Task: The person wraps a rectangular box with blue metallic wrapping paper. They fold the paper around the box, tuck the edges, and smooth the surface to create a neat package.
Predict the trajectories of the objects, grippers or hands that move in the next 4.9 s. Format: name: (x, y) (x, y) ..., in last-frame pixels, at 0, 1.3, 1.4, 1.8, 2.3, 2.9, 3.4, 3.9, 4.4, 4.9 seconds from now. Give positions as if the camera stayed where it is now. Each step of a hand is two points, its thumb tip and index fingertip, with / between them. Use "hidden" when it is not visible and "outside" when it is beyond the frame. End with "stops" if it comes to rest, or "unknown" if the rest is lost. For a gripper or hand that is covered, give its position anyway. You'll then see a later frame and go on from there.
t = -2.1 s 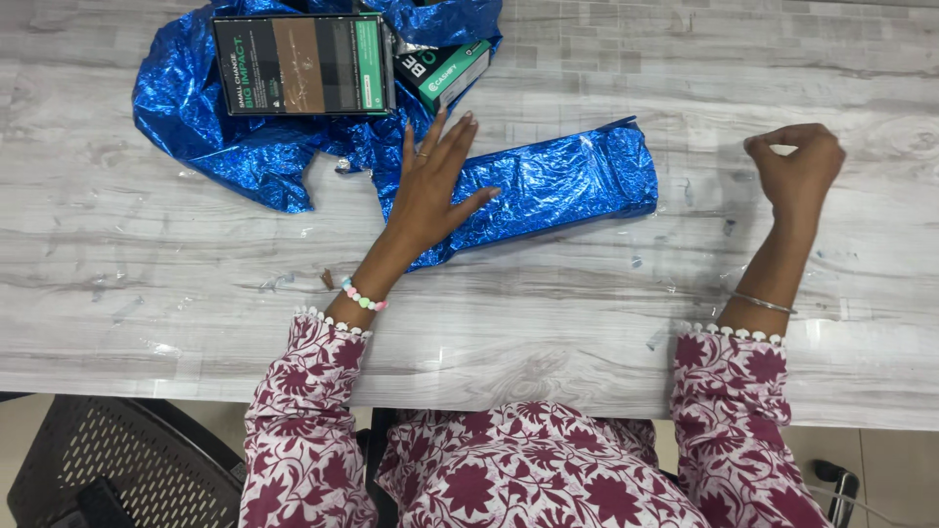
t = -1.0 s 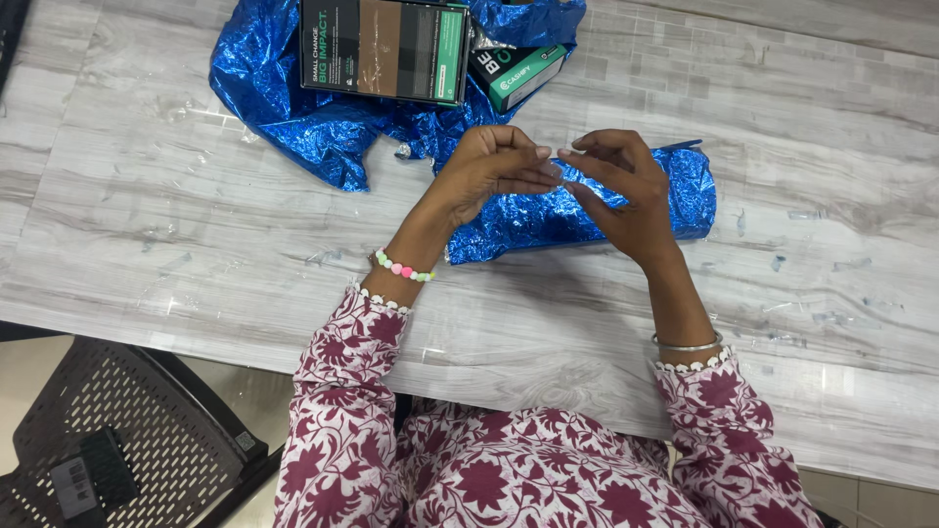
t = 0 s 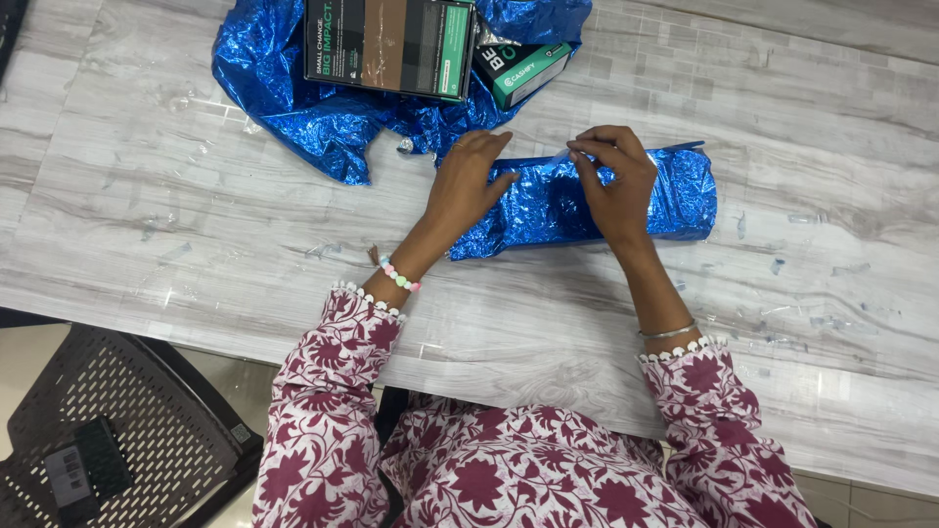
box wrapped in blue metallic paper: (574, 204) (568, 203) (567, 205) (556, 218) (608, 195) (607, 181) (565, 219) (571, 210) (574, 199) (581, 209)
piece of clear tape: (559, 155) (543, 107) (537, 118) (513, 161) (510, 164) hidden hidden hidden hidden hidden
left hand: (518, 175)/(510, 134) (508, 188)/(504, 168) (507, 189)/(503, 169) (507, 189)/(503, 167) (506, 190)/(502, 172) (505, 189)/(503, 168) (504, 191)/(501, 170) (507, 184)/(493, 136) (539, 196)/(521, 162) (590, 207)/(560, 169)
right hand: (572, 153)/(570, 142) (528, 118)/(531, 116) (522, 131)/(522, 127) (526, 168)/(523, 163) (521, 179)/(520, 173) (523, 212)/(522, 197) (515, 164)/(512, 157) (545, 207)/(536, 128) (696, 178)/(725, 125) (661, 193)/(689, 139)

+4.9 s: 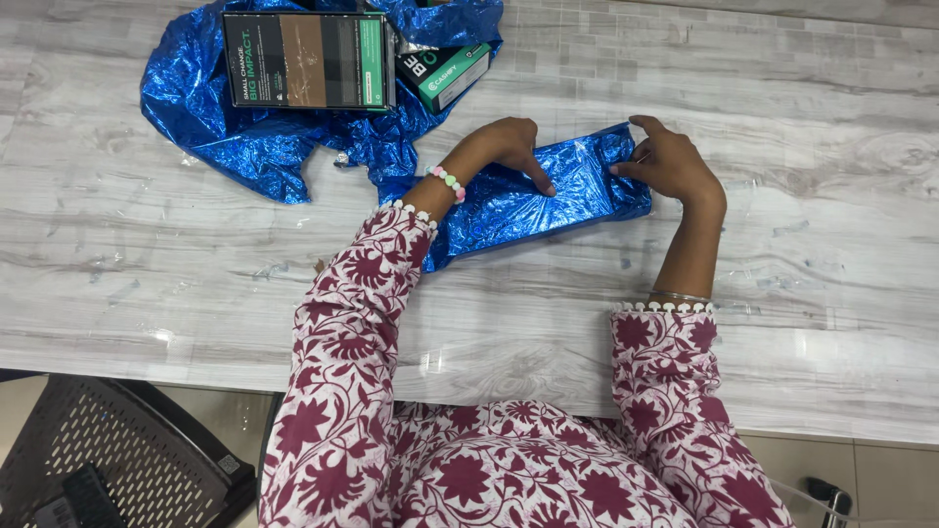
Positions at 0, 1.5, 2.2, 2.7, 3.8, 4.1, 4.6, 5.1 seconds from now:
box wrapped in blue metallic paper: (537, 199) (560, 166) (557, 164) (557, 175) (559, 171) (556, 173) stops
left hand: (545, 197)/(514, 163) (568, 140)/(568, 83) (519, 165)/(545, 63) (550, 115)/(546, 115) (549, 126)/(538, 120) (553, 130)/(533, 128) (558, 151)/(552, 122) (560, 140)/(561, 140)
right hand: (611, 175)/(633, 121) (585, 160)/(634, 34) (592, 168)/(658, 29) (624, 97)/(704, 11) (601, 124)/(622, 79) (576, 132)/(599, 94) (580, 123)/(600, 116) (602, 143)/(615, 105)

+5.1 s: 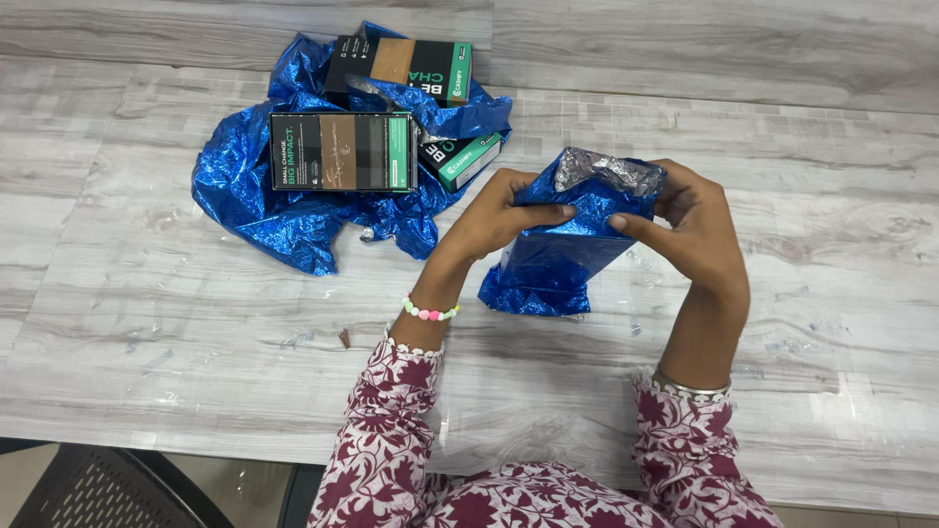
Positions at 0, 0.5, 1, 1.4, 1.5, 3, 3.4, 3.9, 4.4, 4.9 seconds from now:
left hand: (571, 215)/(571, 214) (567, 207)/(562, 213) (570, 209)/(571, 209) (564, 216)/(577, 183) (535, 203)/(568, 172) (554, 212)/(551, 200) (569, 228)/(552, 216) (557, 245)/(545, 221) (558, 217)/(559, 203) (550, 203)/(552, 192)
right hand: (609, 217)/(618, 186) (656, 192)/(644, 168) (609, 202)/(607, 187) (598, 204)/(608, 203) (598, 206)/(609, 205) (587, 219)/(598, 207) (581, 231)/(594, 218) (582, 223)/(593, 216) (602, 227)/(605, 203) (623, 212)/(610, 201)

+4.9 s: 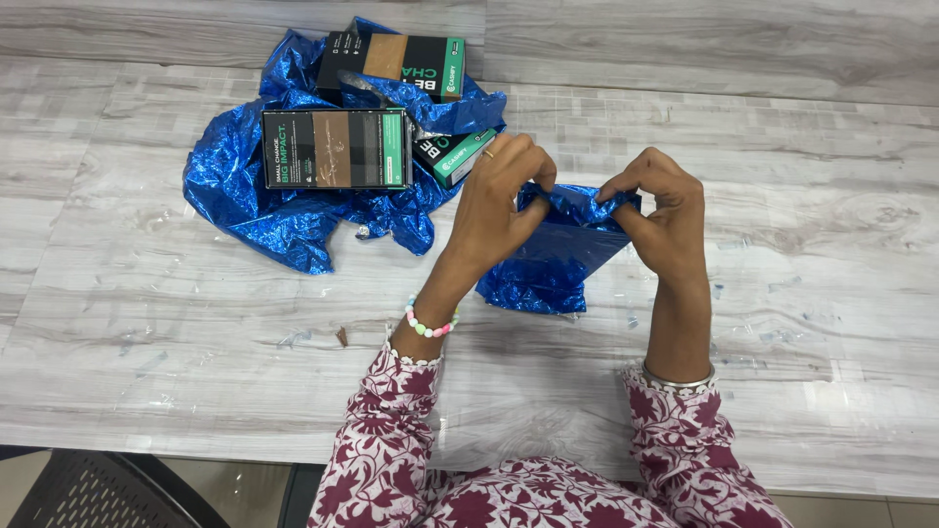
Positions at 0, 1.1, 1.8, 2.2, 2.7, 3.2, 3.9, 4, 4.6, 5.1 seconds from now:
left hand: (544, 199)/(545, 188) (554, 216)/(566, 200) (556, 220)/(571, 178) (563, 250)/(566, 216) (568, 220)/(555, 214) (556, 201)/(550, 205) (566, 211)/(556, 195) (570, 216)/(564, 184) (564, 199)/(559, 203) (571, 197)/(560, 205)
right hand: (617, 208)/(604, 197) (598, 221)/(586, 188) (604, 219)/(587, 193) (600, 228)/(578, 207) (611, 220)/(591, 192) (600, 226)/(605, 208) (596, 193)/(590, 188) (596, 190)/(589, 187) (602, 195)/(595, 177) (600, 202)/(595, 185)

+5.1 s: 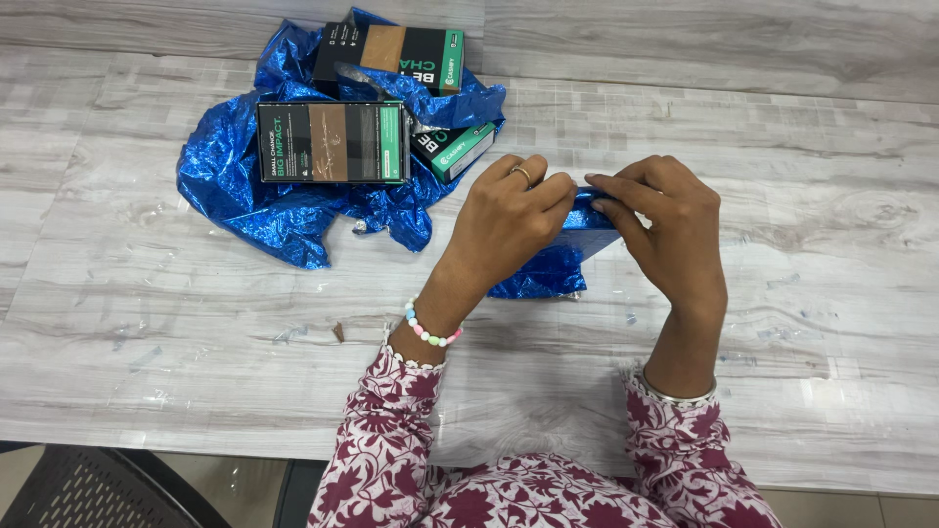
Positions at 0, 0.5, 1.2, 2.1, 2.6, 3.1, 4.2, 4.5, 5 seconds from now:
left hand: (568, 191)/(557, 198) (561, 186)/(563, 176) (568, 241)/(592, 165) (560, 223)/(583, 165) (529, 214)/(549, 161) (538, 182)/(567, 157) (541, 177)/(566, 162) (549, 174)/(573, 160) (537, 182)/(570, 156)
right hand: (598, 195)/(593, 178) (577, 224)/(587, 180) (581, 215)/(588, 180) (586, 210)/(590, 179) stops

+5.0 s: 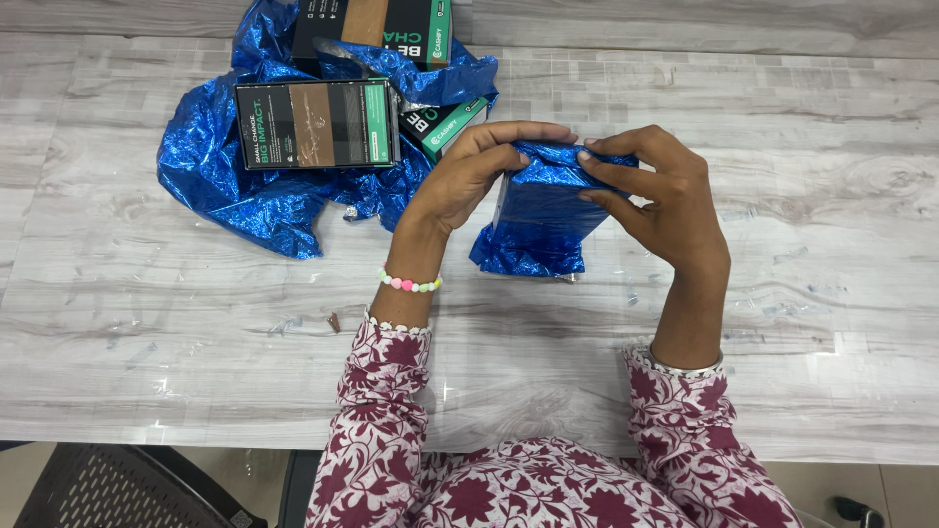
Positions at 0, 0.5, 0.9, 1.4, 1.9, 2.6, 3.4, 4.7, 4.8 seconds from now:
left hand: (524, 164)/(558, 136) (529, 158)/(556, 115) (533, 174)/(557, 142) (536, 163)/(552, 151) (548, 175)/(567, 108) (557, 199)/(581, 149) (557, 183)/(572, 134) stops
right hand: (579, 193)/(577, 157) (577, 193)/(577, 159) (575, 193)/(576, 161) (575, 200)/(572, 156) (580, 195)/(558, 168) (606, 201)/(626, 129) (646, 193)/(634, 178) (642, 211)/(636, 200) (643, 213)/(629, 197)

